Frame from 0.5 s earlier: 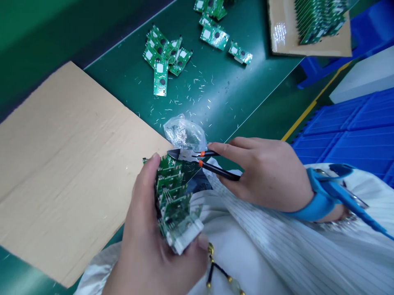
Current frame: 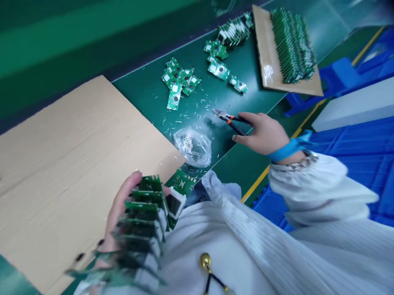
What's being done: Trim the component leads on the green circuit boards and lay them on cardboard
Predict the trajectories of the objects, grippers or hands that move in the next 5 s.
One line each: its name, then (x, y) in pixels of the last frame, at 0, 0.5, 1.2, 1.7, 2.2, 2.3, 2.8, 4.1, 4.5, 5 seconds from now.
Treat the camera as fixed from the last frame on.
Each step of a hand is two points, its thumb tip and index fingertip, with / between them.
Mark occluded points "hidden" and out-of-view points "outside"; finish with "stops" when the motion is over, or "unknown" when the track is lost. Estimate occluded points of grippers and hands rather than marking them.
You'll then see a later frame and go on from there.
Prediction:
black and orange side cutters: (230, 120) (171, 155) hidden hidden hidden hidden hidden hidden hidden hidden
stack of green circuit boards: (137, 234) outside outside hidden outside outside outside hidden outside outside
green circuit board: (177, 197) (92, 282) outside outside stops
green circuit board: hidden hidden hidden hidden hidden outside (30, 156) outside stops
green circuit board: hidden hidden hidden hidden hidden hidden hidden hidden outside (15, 157)
right hand: (233, 137)/(236, 117) (123, 251)/(122, 245) (0, 161)/outside outside outside outside (9, 150)/(7, 154) outside outside (7, 144)/(5, 145)

